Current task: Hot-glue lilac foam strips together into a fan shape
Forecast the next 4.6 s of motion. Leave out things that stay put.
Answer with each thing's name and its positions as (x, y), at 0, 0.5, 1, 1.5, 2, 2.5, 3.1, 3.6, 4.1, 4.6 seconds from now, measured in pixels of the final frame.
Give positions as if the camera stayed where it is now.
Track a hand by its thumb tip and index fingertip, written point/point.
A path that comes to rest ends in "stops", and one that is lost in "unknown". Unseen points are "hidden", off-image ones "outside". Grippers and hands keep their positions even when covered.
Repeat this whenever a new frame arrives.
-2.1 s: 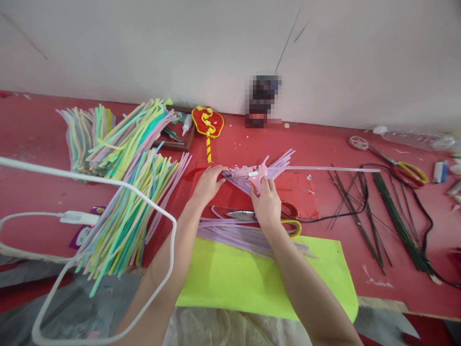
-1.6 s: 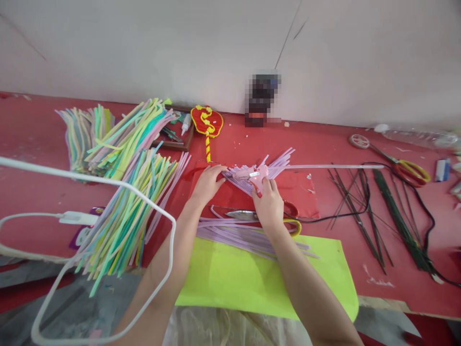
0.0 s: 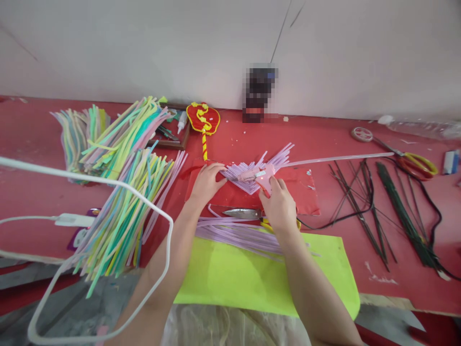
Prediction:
pink hot glue gun: (264, 175) (266, 176) (270, 177) (271, 178) (274, 179) (275, 180) (278, 180) (282, 181) stops
right hand: (265, 191)/(266, 180) (266, 191)/(268, 180) (268, 192)/(270, 182) (272, 193)/(272, 183) (275, 194)/(275, 184) (277, 195)/(277, 184) (280, 196)/(279, 187) (285, 198)/(283, 190) stops

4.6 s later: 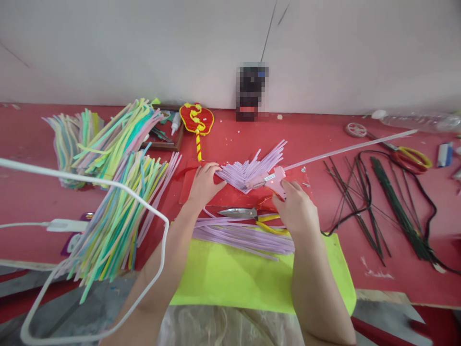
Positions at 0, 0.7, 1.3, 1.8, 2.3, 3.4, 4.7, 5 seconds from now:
pink hot glue gun: (275, 180) (279, 181) (299, 169) (292, 172) stops
left hand: (224, 181)/(223, 172) (224, 182)/(223, 172) (214, 170)/(218, 165) (207, 171)/(210, 167) (212, 177)/(213, 172) stops
right hand: (278, 196)/(277, 188) (282, 198)/(280, 189) (289, 179)/(299, 177) (281, 179)/(299, 177) (242, 184)/(239, 182) (245, 190)/(243, 190) stops

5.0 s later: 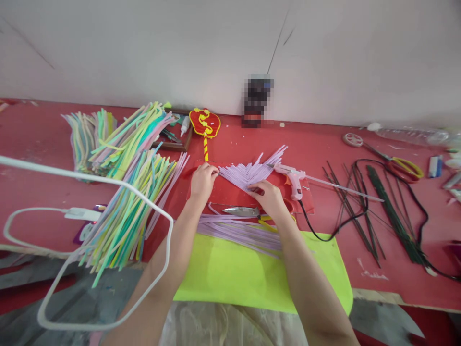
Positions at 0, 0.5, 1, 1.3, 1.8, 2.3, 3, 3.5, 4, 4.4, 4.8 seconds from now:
pink hot glue gun: (294, 177) (294, 177) (294, 177) (294, 177) (294, 177) (299, 178) (306, 179) stops
left hand: (216, 175)/(219, 173) (217, 175)/(218, 173) (216, 175)/(218, 173) (215, 174)/(218, 172) (226, 177)/(228, 167) (250, 196)/(249, 179) (242, 188)/(246, 176) stops

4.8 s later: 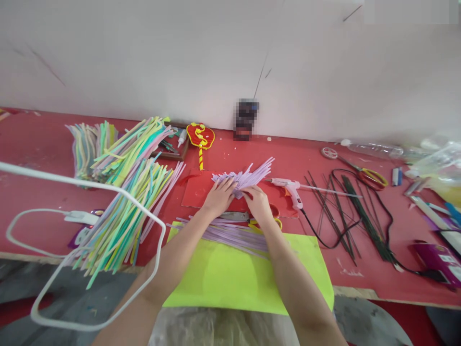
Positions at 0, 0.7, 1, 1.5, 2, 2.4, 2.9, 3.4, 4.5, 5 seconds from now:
single lilac strip: hidden hidden hidden hidden hidden hidden (219, 219) (227, 209) (234, 188) (235, 192)
left hand: (233, 195)/(238, 184) (229, 187)/(234, 178) (228, 186)/(233, 177) (227, 189)/(230, 178) (227, 192)/(231, 180) (228, 191)/(232, 180) (228, 191)/(231, 180) (196, 171)/(204, 165) (237, 190)/(236, 194) (234, 186)/(238, 190)
right hand: (245, 193)/(240, 192) (238, 198)/(238, 193) (239, 196)/(237, 193) (240, 197)/(239, 193) (227, 222)/(223, 219) (225, 223)/(220, 219) (226, 223)/(223, 223) (231, 211)/(230, 212) (234, 196)/(234, 199) (233, 203)/(230, 213)

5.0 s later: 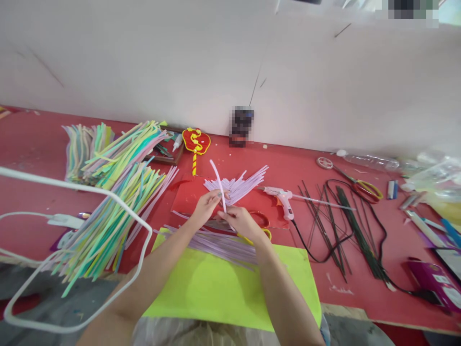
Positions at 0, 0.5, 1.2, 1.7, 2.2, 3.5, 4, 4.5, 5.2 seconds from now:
single lilac strip: (223, 200) (272, 194) (253, 192) (239, 192) (232, 197) (231, 202) (230, 198) (229, 201) (233, 203)
left hand: (223, 194)/(228, 198) (242, 221)/(249, 218) (217, 193)/(221, 190) (217, 192)/(223, 188) (216, 194)/(219, 194) (228, 203)/(228, 201) (227, 196)/(228, 203) (234, 206)/(229, 219) (235, 211)/(231, 214)
right hand: (220, 212)/(218, 221) (276, 187)/(259, 185) (274, 187)/(261, 192) (252, 190)/(243, 194) (245, 192)/(238, 196) (244, 193)/(239, 200) (236, 193)/(233, 196) (232, 195)/(225, 197) (238, 194)/(233, 195)

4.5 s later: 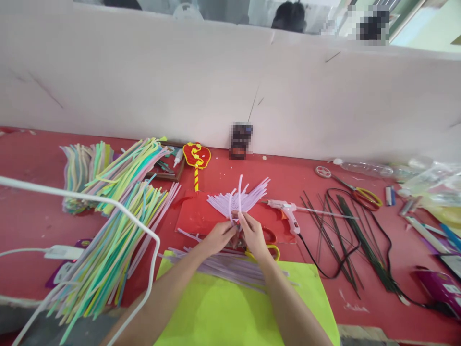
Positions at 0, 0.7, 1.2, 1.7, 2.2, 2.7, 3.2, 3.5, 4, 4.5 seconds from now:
single lilac strip: (236, 221) (240, 223) (242, 224) (240, 222) (234, 221) (238, 221) (244, 229) (238, 220) stops
left hand: (242, 226)/(237, 239) (243, 232)/(239, 234) (244, 232)/(237, 240) (239, 225)/(238, 229) (226, 211)/(228, 214) (234, 219)/(235, 225) (244, 232)/(240, 230) (238, 223)/(232, 224) (234, 219)/(230, 218) (232, 217)/(229, 216)
right hand: (239, 215)/(231, 216) (245, 213)/(239, 213) (244, 213)/(238, 216) (244, 214)/(238, 218) (247, 212)/(243, 213) (246, 213)/(239, 213) (247, 213)/(241, 216) (241, 219)/(239, 213) (239, 219)/(238, 222) (236, 221)/(231, 214)

